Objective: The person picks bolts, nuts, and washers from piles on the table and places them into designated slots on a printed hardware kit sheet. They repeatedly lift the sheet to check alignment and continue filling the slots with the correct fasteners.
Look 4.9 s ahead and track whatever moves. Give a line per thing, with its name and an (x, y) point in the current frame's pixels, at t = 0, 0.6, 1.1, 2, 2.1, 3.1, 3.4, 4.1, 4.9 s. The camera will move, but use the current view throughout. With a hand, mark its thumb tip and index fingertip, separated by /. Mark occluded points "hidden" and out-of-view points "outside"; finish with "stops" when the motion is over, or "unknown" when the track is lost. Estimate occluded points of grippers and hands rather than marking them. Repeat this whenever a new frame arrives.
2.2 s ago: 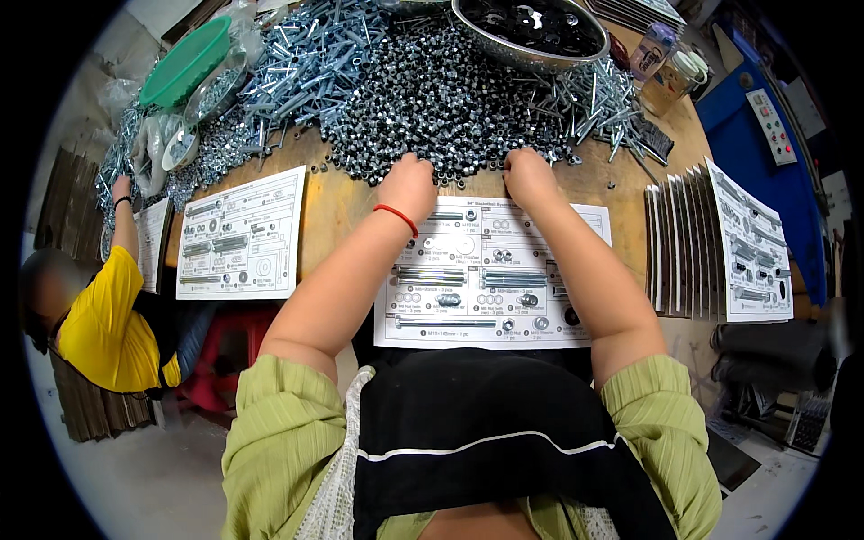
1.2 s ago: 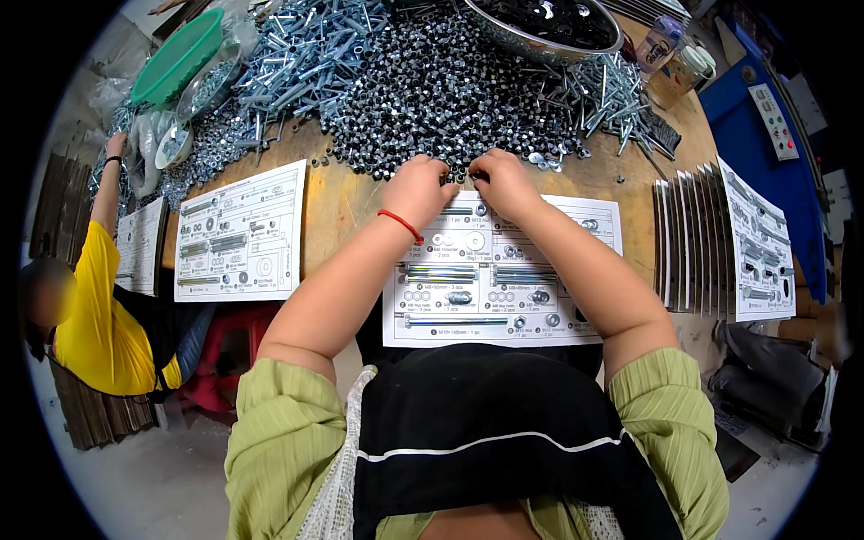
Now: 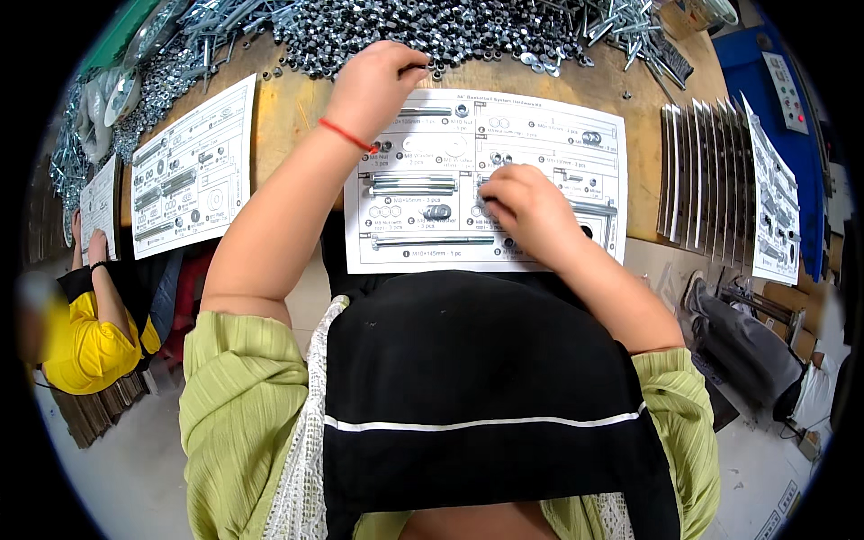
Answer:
long silver bolt: hidden hidden hidden hidden hidden hidden (630, 51) (549, 96) (545, 114)
small bunch of black-capped nuts: (420, 65) (395, 209) stops
black-capped nut: hidden hidden (432, 71) (497, 119) (504, 119) stops
black-capped nut: hidden hidden (457, 64) (508, 120) stops
left hand: (418, 74)/(418, 63) (393, 218)/(397, 203) (433, 84)/(421, 72) (488, 126)/(482, 111) (487, 126)/(481, 107) (394, 149)/(386, 134) (414, 141)/(407, 125) (511, 99)/(508, 92) (494, 110)/(491, 109)
right hand: (491, 203)/(484, 190) (498, 220)/(489, 208) (476, 74)/(462, 62) (516, 124)/(514, 108) (521, 121)/(519, 104) (623, 53)/(637, 64) (638, 51)/(640, 62) (554, 111)/(554, 109) (564, 123)/(560, 116)

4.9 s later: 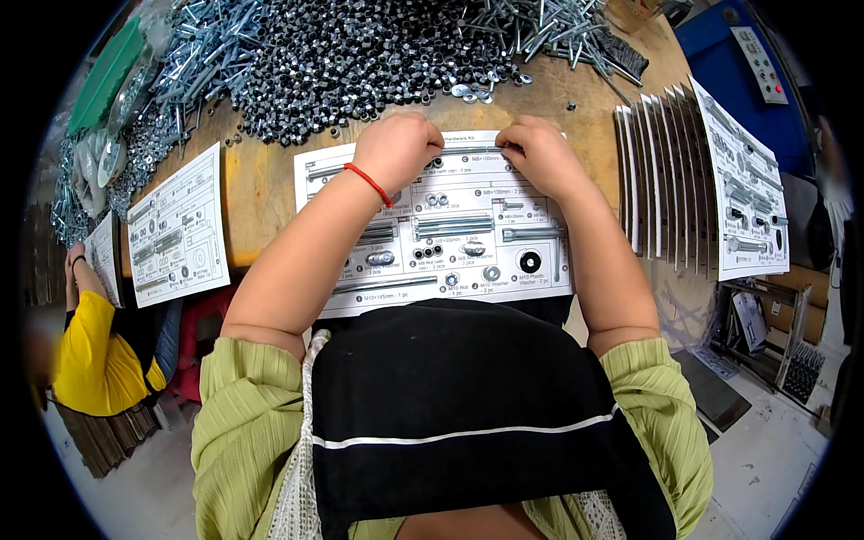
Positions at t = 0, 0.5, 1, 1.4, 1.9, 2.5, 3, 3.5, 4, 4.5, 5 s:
long silver bolt: (471, 150) (489, 152) stops
long silver bolt: hidden hidden hidden (574, 72) (607, 76) (470, 132) (475, 183) (478, 182) (487, 186) stops
left hand: (433, 149)/(432, 148) (431, 141)/(428, 129) (406, 157)/(401, 145) (411, 157)/(406, 143) (425, 152)/(420, 139) (444, 148)/(440, 138) (432, 182)/(432, 182) (433, 182)/(435, 181) (423, 259)/(421, 245) (350, 232)/(343, 218) (309, 262)/(291, 231)
right hand: (507, 150)/(502, 143) (549, 75)/(552, 63) (589, 62)/(593, 62) (583, 54)/(592, 53) (621, 72)/(615, 70) (503, 129)/(487, 110) (514, 189)/(505, 169) (521, 183)/(513, 179) (509, 223)/(508, 215) (524, 210)/(523, 204) (577, 227)/(588, 209)

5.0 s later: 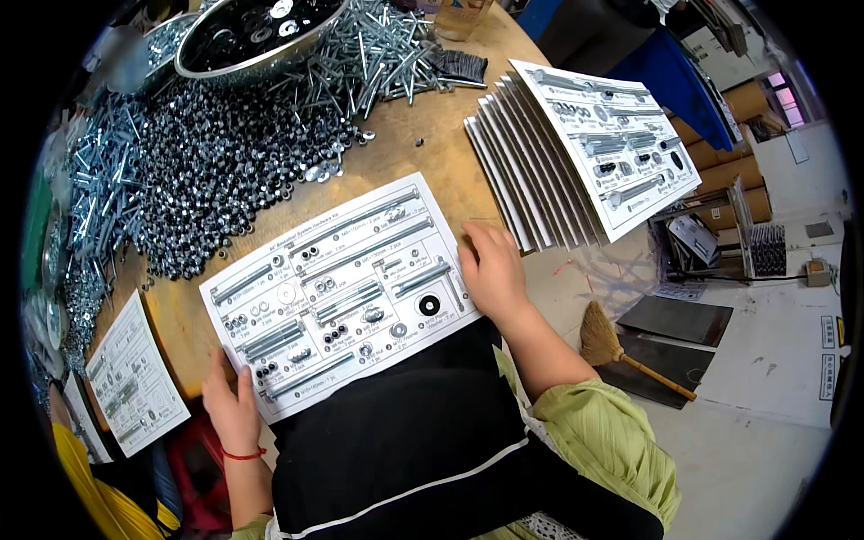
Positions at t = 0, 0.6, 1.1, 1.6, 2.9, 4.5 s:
printed hardware kit sheet: (342, 294) (335, 300) (277, 294) (561, 152) (549, 133) (591, 116)
printed hardware kit sheet: (132, 377) (132, 377) (132, 377) (132, 377) (132, 377) (143, 360)
left hand: (242, 373)/(217, 350) (218, 344)/(224, 329) (108, 371)/(120, 329) (147, 183)/(207, 121) (462, 114)/(464, 118) (137, 412)/(136, 404)
right hand: (460, 251)/(464, 229) (450, 266)/(458, 237) (484, 225)/(482, 173) (695, 116)/(680, 104) (663, 105)/(653, 115) unknown

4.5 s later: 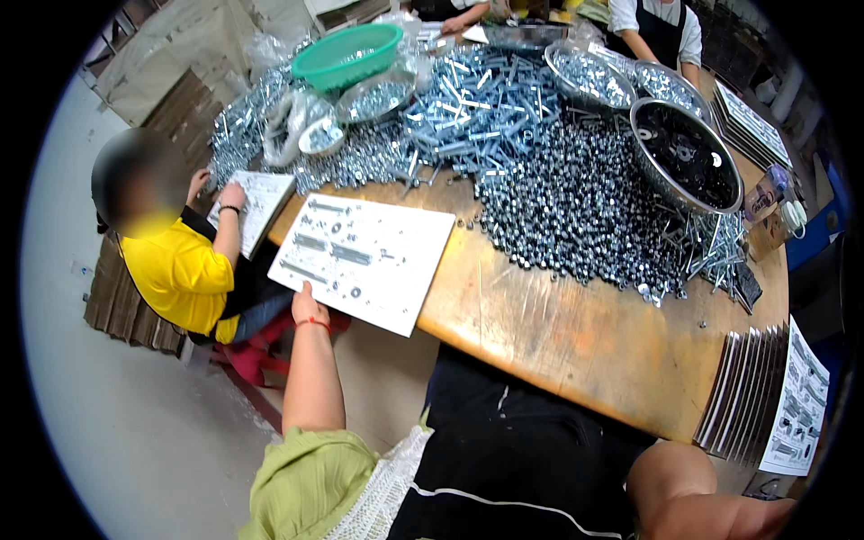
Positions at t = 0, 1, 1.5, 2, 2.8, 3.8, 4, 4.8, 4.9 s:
printed hardware kit sheet: (359, 258) (512, 348) (601, 366) stops
curved silver washers: hidden hidden hidden hidden (656, 297) (647, 288) (643, 292) (567, 385) (567, 385)
left hand: (306, 278)/(311, 272) (453, 380)/(459, 370) (552, 426)/(559, 437) (596, 381)/(599, 362) (486, 291)/(480, 282) (484, 293)/(478, 287) (484, 293)/(478, 287) (555, 384)/(560, 372) (553, 381)/(557, 368)

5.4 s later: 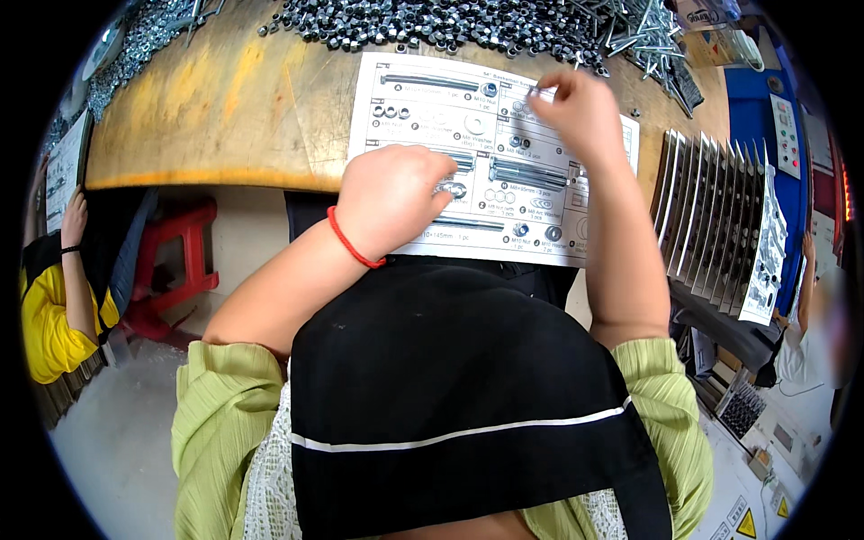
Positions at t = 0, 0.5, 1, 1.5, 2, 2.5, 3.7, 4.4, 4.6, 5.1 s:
curved silver washer: (535, 92) (452, 190) stops
curved silver washers: hidden hidden (569, 75) (581, 83) (577, 90) (568, 77) (550, 202) stops
curved silver washers: hidden hidden hidden hidden hidden hidden hidden hidden (598, 63) (576, 57)
left hand: (442, 190)/(442, 177) (426, 200)/(431, 177) (328, 122)/(320, 111) (329, 120)/(323, 115) (329, 120)/(323, 116) (329, 121)/(325, 116) (528, 208)/(529, 194) (376, 127)/(367, 110) (304, 116)/(296, 110) (306, 122)/(300, 118)
right hand: (528, 104)/(540, 95) (455, 198)/(465, 181) (568, 82)/(573, 78) (584, 81)/(586, 84) (581, 96)/(584, 91) (568, 80)/(571, 76) (554, 216)/(558, 199) (608, 102)/(607, 87) (595, 73)/(592, 59) (569, 62)/(576, 60)

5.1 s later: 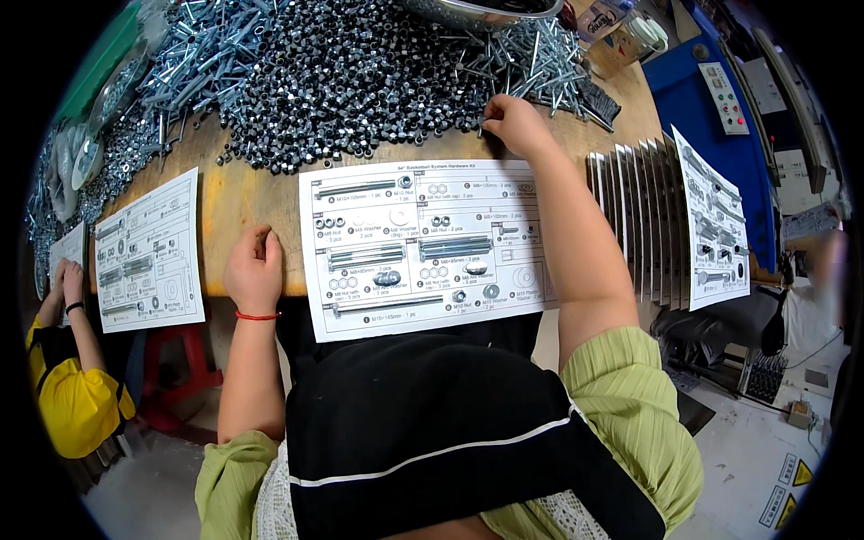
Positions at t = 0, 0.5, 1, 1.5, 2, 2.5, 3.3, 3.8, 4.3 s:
curved silver washers: (485, 121) (519, 184) (524, 187) (523, 187) (523, 187) (520, 189) stops
silver tubular socket wrench: hidden hidden hidden hidden hidden hidden hidden (256, 31) outside
left hand: (271, 235)/(266, 231) (271, 235)/(267, 231) (268, 234)/(262, 229) (296, 242)/(275, 218) (309, 237)/(295, 209) (280, 214)/(270, 200) (286, 215)/(280, 206) (259, 43)/(243, 43) (225, 22)/(216, 20)
right hand: (483, 125)/(490, 121) (517, 183)/(524, 183) (522, 195)/(525, 182) (562, 210)/(567, 197) (550, 221)/(552, 210) (522, 196)/(519, 183) (558, 172)/(556, 176) stops

